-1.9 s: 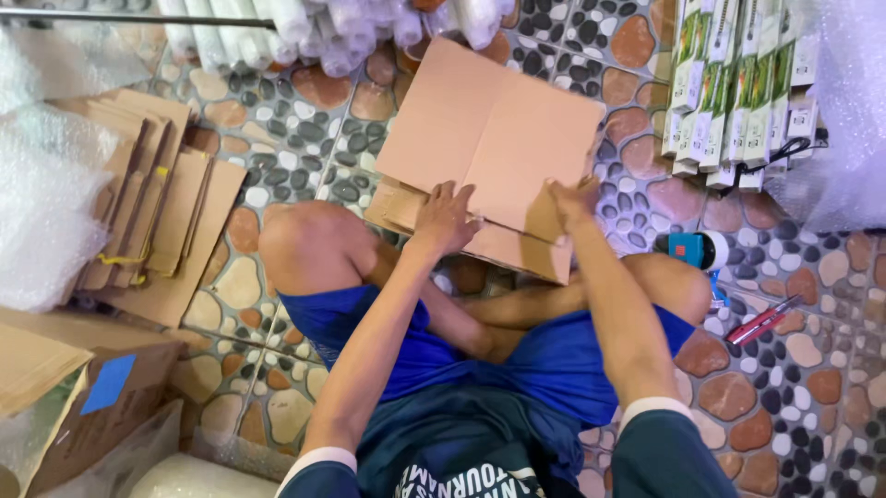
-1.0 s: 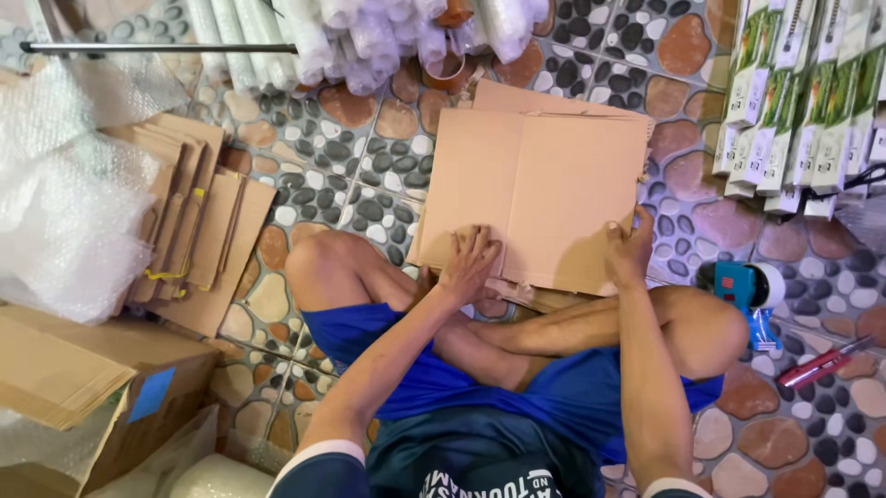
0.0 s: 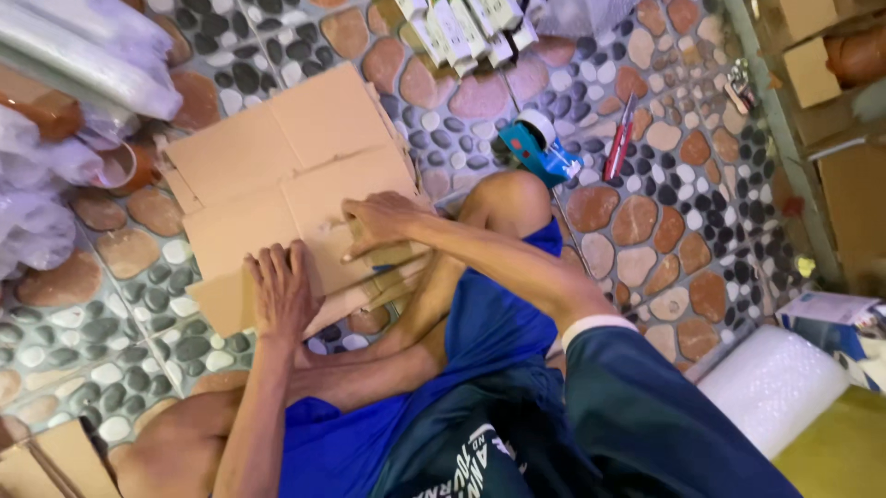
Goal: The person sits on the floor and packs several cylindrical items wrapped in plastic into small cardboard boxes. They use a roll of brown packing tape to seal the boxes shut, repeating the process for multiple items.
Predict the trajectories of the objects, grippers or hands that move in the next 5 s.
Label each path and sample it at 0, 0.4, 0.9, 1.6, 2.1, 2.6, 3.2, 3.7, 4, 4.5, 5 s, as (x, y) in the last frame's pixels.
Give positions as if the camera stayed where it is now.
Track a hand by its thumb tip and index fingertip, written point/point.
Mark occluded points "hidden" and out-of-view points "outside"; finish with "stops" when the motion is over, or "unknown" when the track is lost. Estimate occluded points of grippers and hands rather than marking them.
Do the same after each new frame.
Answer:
brown cardboard sheet with blue print: (298, 238) (298, 243) (331, 217) (531, 100) (531, 100) (531, 100) (531, 100) (330, 231) (326, 245) (313, 244) (303, 268)
brown packing tape roll: hidden hidden hidden hidden (633, 189) (673, 258) stops
brown packing tape roll: hidden hidden hidden hidden hidden (854, 97) (649, 187) (643, 212) stops
left hand: (320, 303)/(293, 243) (326, 305)/(308, 296) (398, 280)/(378, 218) (656, 239)/(639, 211) (645, 246)/(628, 222) (647, 244)/(635, 216) (415, 223)/(410, 193) (354, 312)/(342, 297) (368, 324)/(355, 309) (366, 309)/(351, 294) (359, 310)/(342, 308)
right hand: (348, 264)/(355, 226) (368, 258)/(361, 254) (457, 218)/(461, 194) (815, 75)/(858, 60) (707, 142)/(715, 148) outside/(883, 84) (672, 215)/(684, 213) (627, 83)/(659, 40) (560, 84)/(577, 36) unknown

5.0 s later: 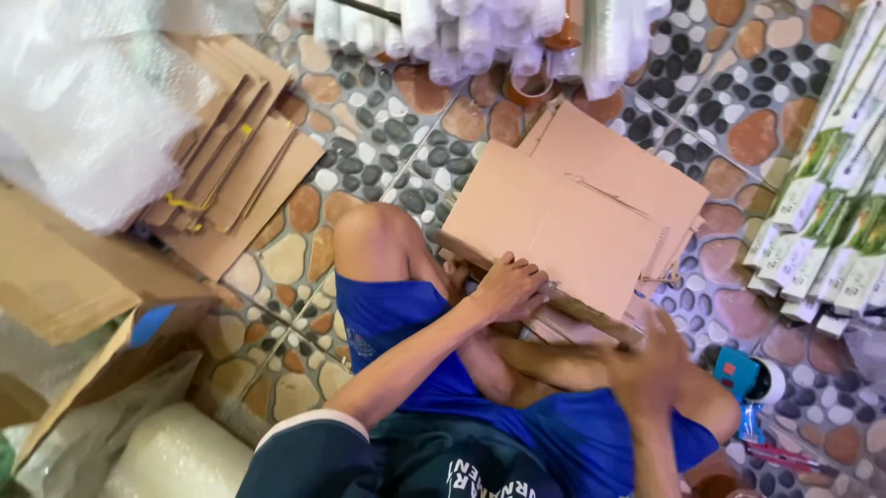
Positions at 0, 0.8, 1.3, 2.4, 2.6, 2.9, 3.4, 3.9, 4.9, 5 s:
brown cardboard sheet with blue print: (554, 238) (550, 245) (550, 246) (562, 239) (570, 230) (572, 224) (581, 218) (583, 214) (596, 245) (586, 243)
brown packing tape roll: outside outside outside outside outside outside outside outside outside (717, 454)
white plastic-wrapped cylindrical item: hidden (602, 46) (630, 117) hidden hidden hidden hidden hidden hidden hidden
left hand: (547, 301)/(538, 286) (519, 278)/(512, 277) (539, 303)/(530, 276) (543, 291)/(545, 250) (532, 279)/(542, 243) (547, 272)/(556, 229) (577, 252)/(576, 203) (587, 239)/(580, 198) (562, 262)/(562, 227) (568, 263)/(560, 223)
right hand: (624, 352)/(663, 319) (566, 210)/(575, 192) (629, 145)/(648, 118) (549, 291)/(571, 265) (555, 277)/(577, 259) (568, 260)/(583, 257) (601, 215)/(621, 207) (578, 265)/(610, 233) outside (730, 469)/(735, 464)

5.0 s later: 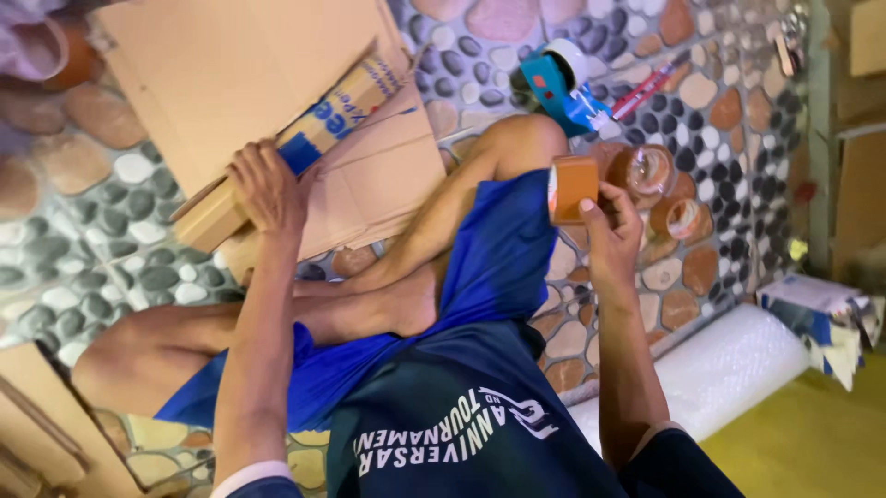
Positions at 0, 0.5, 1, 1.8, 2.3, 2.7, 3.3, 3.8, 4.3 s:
brown packing tape roll: (574, 190) (349, 178) (344, 183) (328, 185) (328, 187) (329, 185) (330, 188) (340, 185) (340, 187)
left hand: (326, 164)/(267, 146) (289, 176)/(260, 141) (287, 171)/(259, 140) (278, 163)/(263, 139) (273, 160)/(261, 140) (274, 159)/(260, 138) (271, 156)/(260, 140) (294, 152)/(273, 136) (321, 149)/(282, 131)
right hand: (585, 200)/(589, 187) (343, 155)/(346, 157) (343, 167)/(348, 170) (337, 201)/(316, 158) (337, 202)/(327, 155) (337, 200)/(331, 155) (336, 200)/(329, 154) (355, 177)/(328, 148) (348, 191)/(331, 168)

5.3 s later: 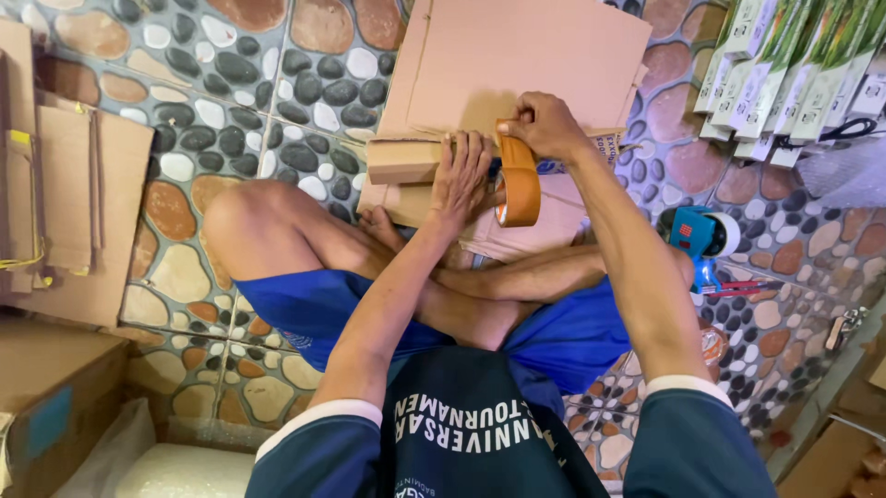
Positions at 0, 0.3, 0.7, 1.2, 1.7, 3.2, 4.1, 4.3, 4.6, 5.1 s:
brown cardboard sheet with blue print: (491, 156) (496, 156) (492, 160) (508, 128) (527, 203) (473, 169) (589, 247) (566, 210) (404, 116) (419, 147)
brown packing tape roll: (518, 196) (518, 200) (518, 194) (556, 219) (524, 237) (591, 242) (757, 339) (637, 260) (501, 176) (526, 217)
left hand: (506, 191)/(485, 137) (502, 197)/(484, 142) (497, 183)/(477, 137) (496, 177)/(502, 93) (530, 188)/(533, 155) (532, 227)/(561, 190) (635, 324)/(680, 239) (571, 241)/(559, 102) (328, 85)/(409, 72) (423, 143)/(367, 100)
right hand: (498, 132)/(513, 123) (519, 117)/(528, 102) (504, 160)/(530, 146) (545, 218)/(552, 213) (523, 213)/(521, 220) (601, 214)/(591, 166) (704, 346)/(687, 276) (627, 232)/(640, 250) (489, 194)/(505, 183) (513, 210)/(527, 222)

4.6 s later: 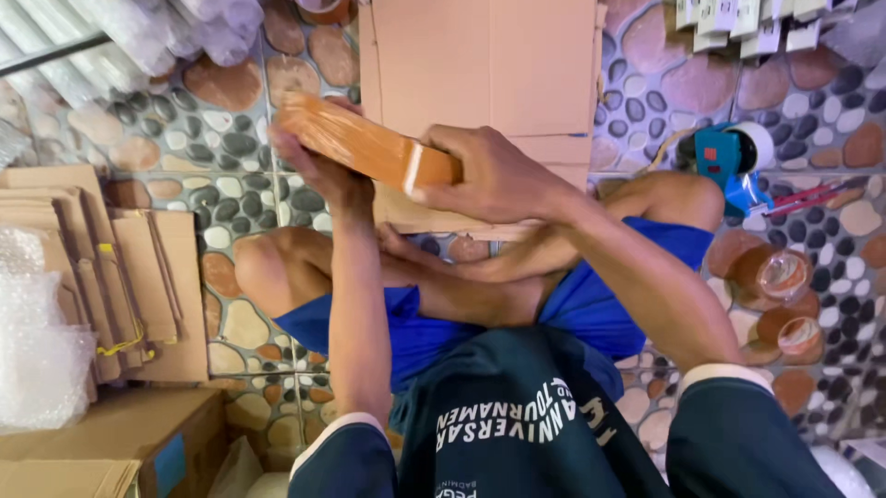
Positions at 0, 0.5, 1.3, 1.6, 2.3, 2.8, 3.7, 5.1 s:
brown cardboard sheet with blue print: (346, 145) (389, 167) (415, 146) (428, 179) (380, 163) (367, 174) (344, 133) (361, 130)
brown packing tape roll: (432, 172) (516, 203) (519, 177) (524, 199) (536, 194) (496, 190) (503, 203) (503, 191)
left hand: (267, 141)/(342, 107) (393, 162)/(331, 141) (449, 194)/(393, 43) (467, 225)/(450, 154) (265, 120)/(270, 101) (473, 227)/(497, 161) (179, 92)/(207, 73) (217, 117)/(286, 87)
right hand: (423, 190)/(441, 176) (497, 198)/(518, 206) (492, 157)/(526, 179) (490, 198)/(518, 209) (507, 200)/(531, 192) (482, 199)/(503, 199) (474, 200)/(509, 207) (480, 187)/(514, 196)

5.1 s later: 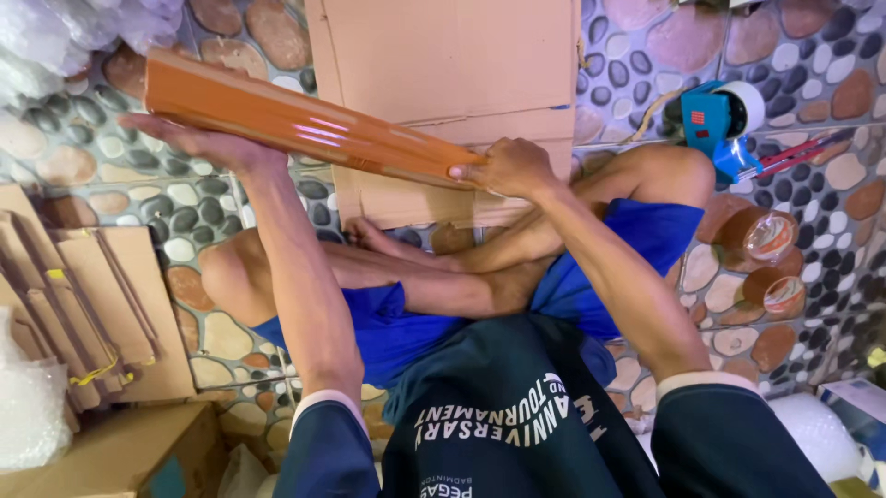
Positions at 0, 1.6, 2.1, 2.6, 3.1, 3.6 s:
brown cardboard sheet with blue print: (307, 125) (201, 229) (183, 231) (70, 223) outside (140, 188)
brown packing tape roll: (478, 169) (349, 222) (372, 211) stops
red utility knife: (799, 154) (799, 154) (772, 160) (754, 134) (381, 132) (516, 93)
left hand: (130, 132)/(210, 84) (294, 226)/(341, 189) (294, 224)/(346, 205) (278, 220)/(325, 202) (85, 166)/(85, 120) (268, 111)/(259, 109)
right hand: (451, 172)/(489, 175) (347, 208)/(386, 211) (837, 112)/(866, 119) (732, 202)/(747, 155) (407, 165)/(389, 124) (527, 130)/(529, 92)

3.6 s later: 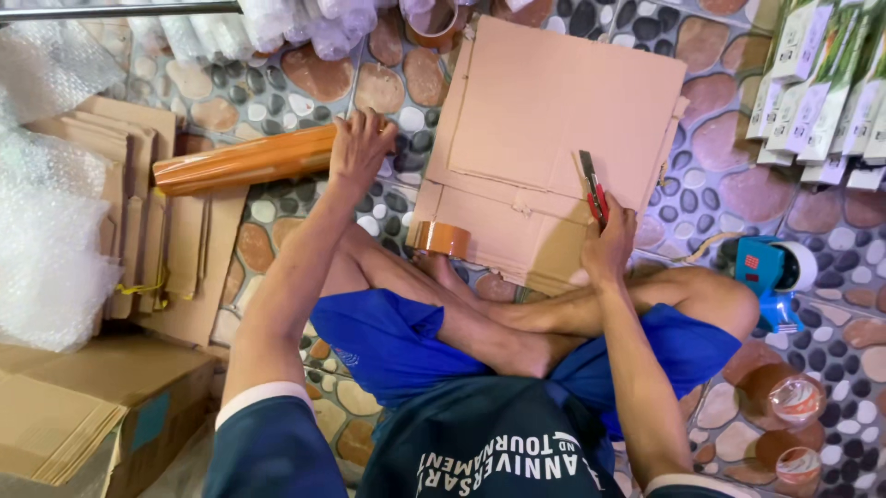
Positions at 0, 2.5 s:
brown cardboard sheet with blue print: (270, 156) (253, 134)
red utility knife: (594, 190) (702, 170)
plain brown cardboard sheet: (561, 118) (559, 139)
left hand: (388, 134)/(384, 130) (526, 207)/(522, 178)
right hand: (594, 222)/(606, 192) outside

